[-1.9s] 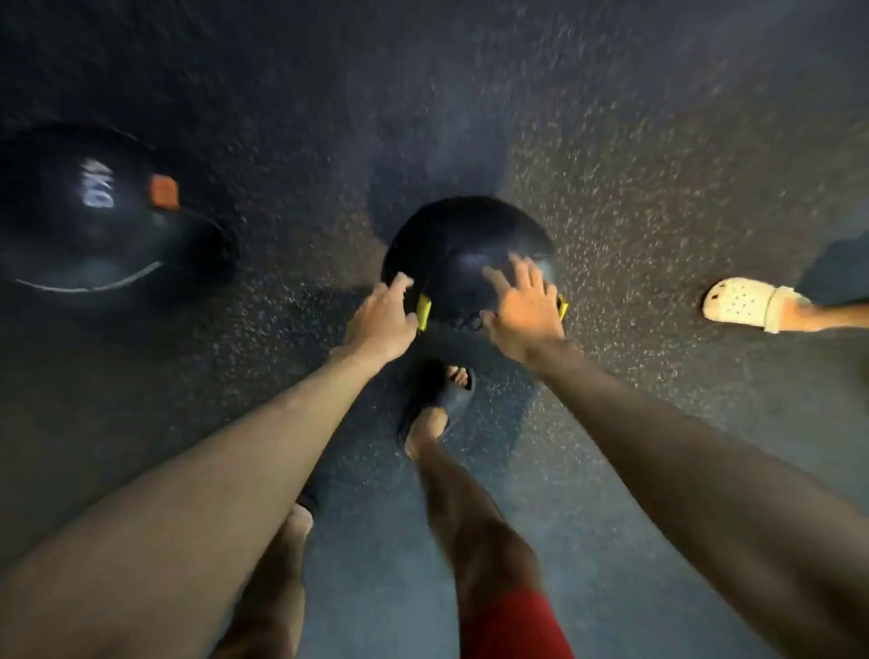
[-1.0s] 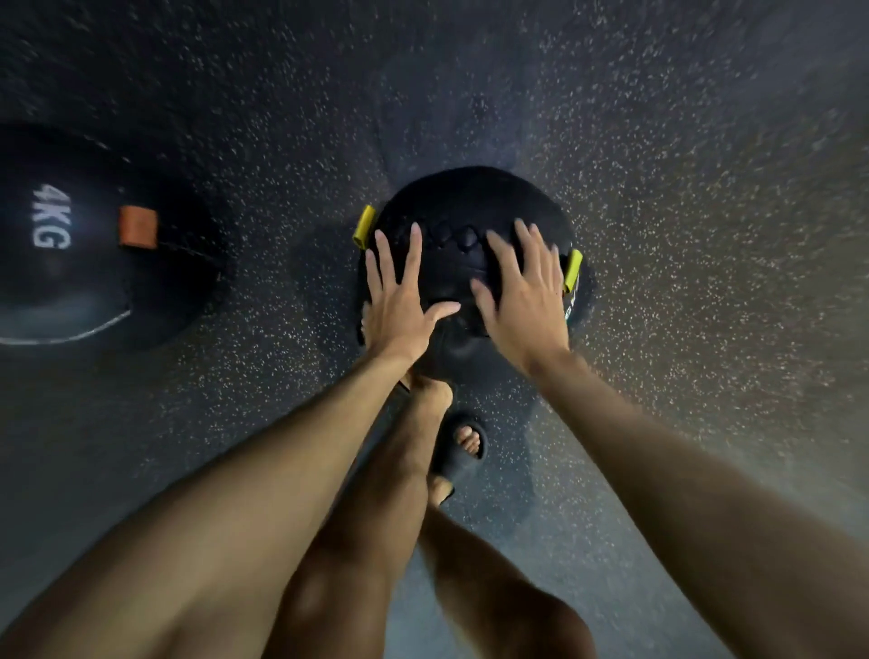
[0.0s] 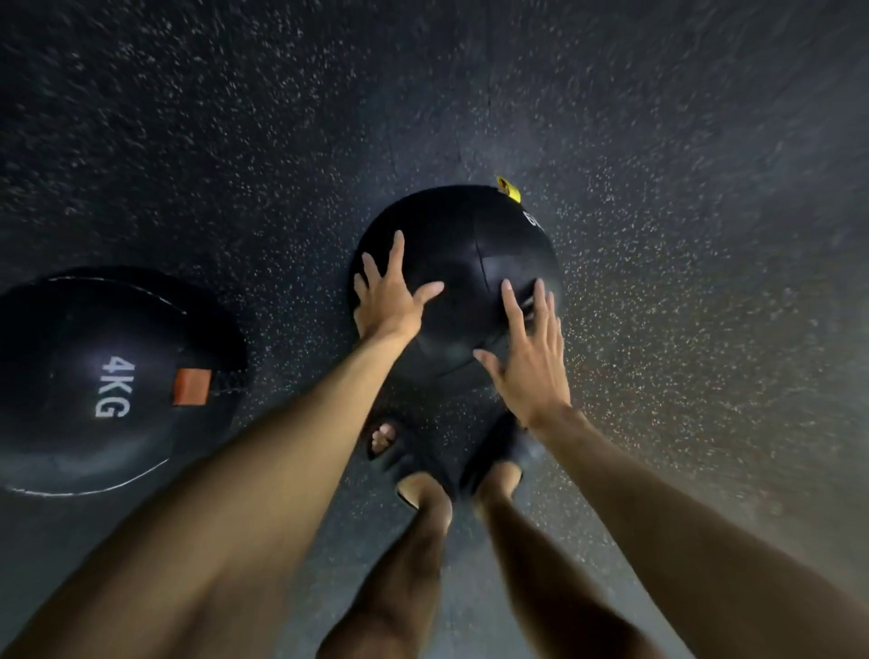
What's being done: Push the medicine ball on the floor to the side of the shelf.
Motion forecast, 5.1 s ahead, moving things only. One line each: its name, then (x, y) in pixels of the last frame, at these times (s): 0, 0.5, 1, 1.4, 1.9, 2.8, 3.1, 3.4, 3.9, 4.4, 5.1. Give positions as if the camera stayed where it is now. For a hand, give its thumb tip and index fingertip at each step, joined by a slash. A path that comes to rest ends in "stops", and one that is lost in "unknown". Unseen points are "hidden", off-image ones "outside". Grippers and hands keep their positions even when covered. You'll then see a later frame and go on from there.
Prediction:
black 6KG medicine ball with yellow tabs: (456, 285) (455, 162) outside outside outside outside outside outside outside outside outside
left hand: (434, 277)/(393, 233) (449, 224)/(391, 164) outside outside outside outside outside outside outside outside outside
right hand: (477, 346)/(509, 281) (463, 116)/(496, 78) (434, 17)/outside outside outside outside outside outside outside outside outside

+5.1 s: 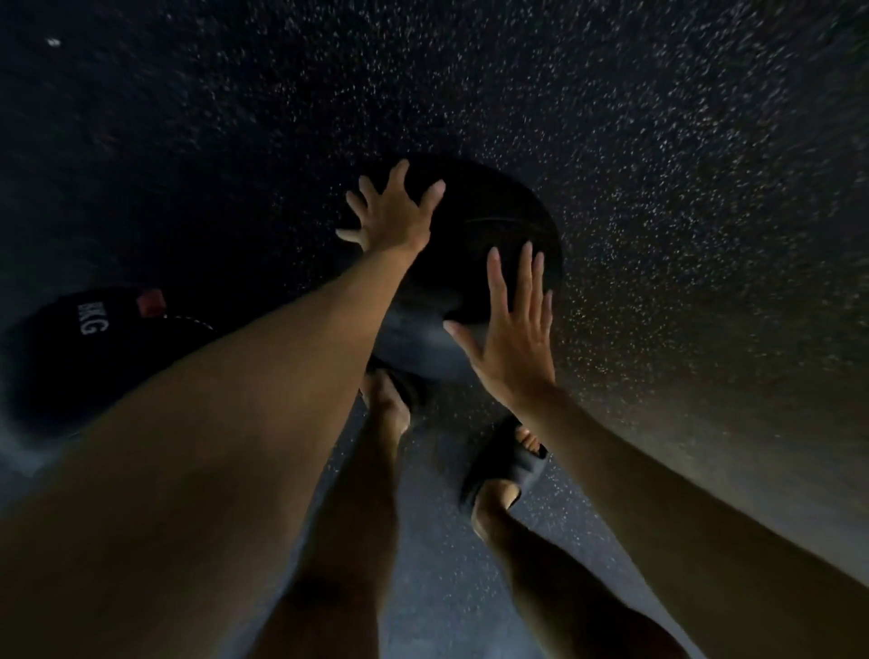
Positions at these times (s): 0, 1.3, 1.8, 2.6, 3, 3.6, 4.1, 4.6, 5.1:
black 6KG medicine ball with yellow tabs: (454, 269) (494, 111) (526, 77) outside outside (541, 122) stops
left hand: (439, 184)/(402, 163) outside outside outside outside outside outside outside outside
right hand: (452, 315)/(499, 255) (550, 9)/outside outside outside outside outside outside outside outside

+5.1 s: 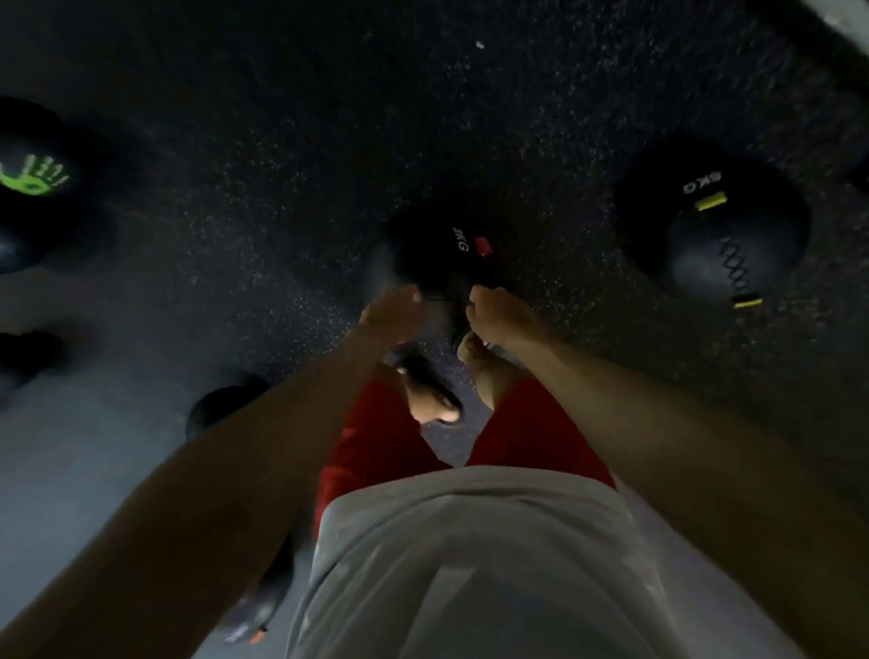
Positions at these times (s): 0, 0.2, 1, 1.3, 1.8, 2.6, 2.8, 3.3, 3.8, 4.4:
black 8KG medicine ball with red tabs: (426, 265) (426, 265) (440, 271) (465, 262) (478, 244) (521, 205) (533, 194) (560, 192) (586, 167) (589, 159)
left hand: (420, 306)/(411, 296) (405, 297)/(398, 297) (388, 299)/(406, 255) (432, 282)/(446, 232) (482, 234)/(490, 191) (547, 184)/(552, 132) (573, 154)/(579, 104) (608, 128)/(611, 90) (667, 94)/(673, 49) (676, 72)/(672, 49)
right hand: (469, 308)/(473, 309) (449, 313)/(458, 308) (419, 284)/(465, 280) (477, 259)/(514, 261) (471, 255)/(519, 244) (587, 175)/(605, 179) (559, 180)/(600, 179) (615, 138)/(656, 140) (699, 92)/(709, 106) (704, 83)/(717, 85)

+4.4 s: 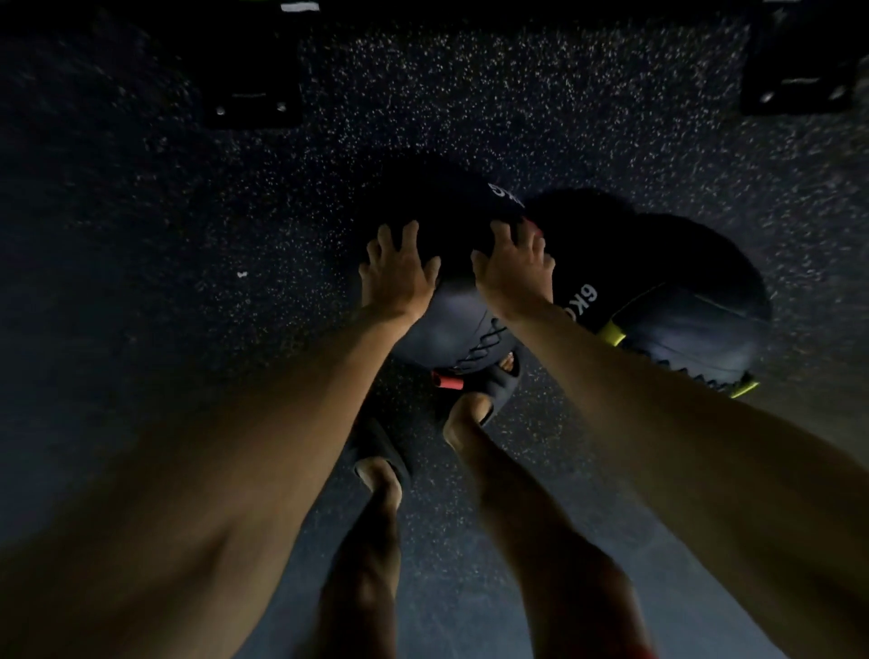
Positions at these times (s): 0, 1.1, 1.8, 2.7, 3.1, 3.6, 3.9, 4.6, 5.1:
black 8KG medicine ball with red tabs: (445, 269) (423, 351) stops
small black 2KG medicine ball: hidden outside outside outside outside outside outside outside (278, 642)
left hand: (433, 263)/(410, 231) outside outside outside outside outside outside outside outside
right hand: (475, 254)/(495, 230) outside outside outside outside outside outside outside outside

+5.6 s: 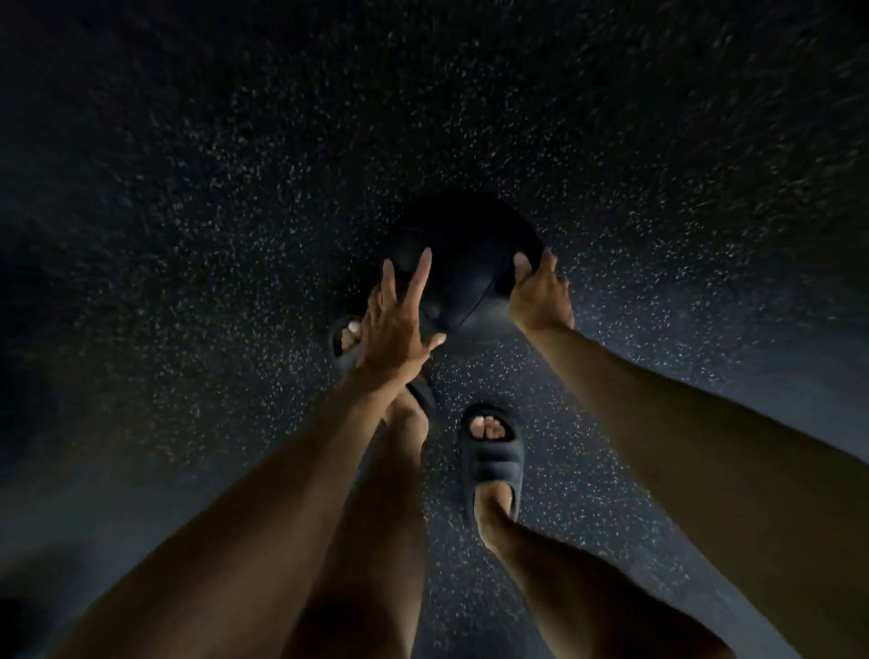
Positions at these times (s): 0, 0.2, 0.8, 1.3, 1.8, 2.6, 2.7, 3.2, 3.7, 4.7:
small black 2KG medicine ball: (462, 269) (473, 240) (493, 118) (558, 2) outside outside outside outside outside hidden
left hand: (448, 328)/(427, 249) (463, 269)/(444, 189) (477, 168)/(455, 81) outside outside outside outside outside outside unknown
right hand: (521, 255)/(549, 251) (509, 251)/(548, 224) (509, 101)/(561, 84) (559, 37)/outside outside outside outside outside outside unknown

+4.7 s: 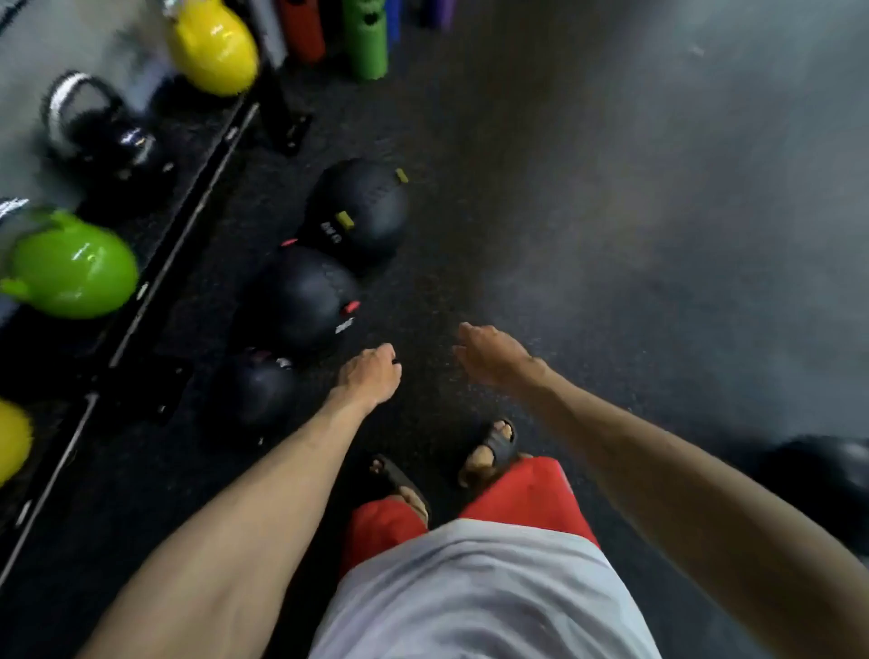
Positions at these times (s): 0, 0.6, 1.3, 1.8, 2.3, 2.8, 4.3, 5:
black 4KG medicine ball with orange tabs: (821, 482) (821, 482) (821, 482) (821, 482) (821, 482) (821, 482) (739, 488) (686, 498)
left hand: (400, 362)/(391, 359) (742, 422)/(723, 416) outside outside outside outside (818, 506)/(801, 530) (728, 526)/(701, 547)
right hand: (459, 344)/(465, 345) (784, 469)/(776, 466) outside outside outside outside (818, 494)/(786, 474) (762, 520)/(725, 490)

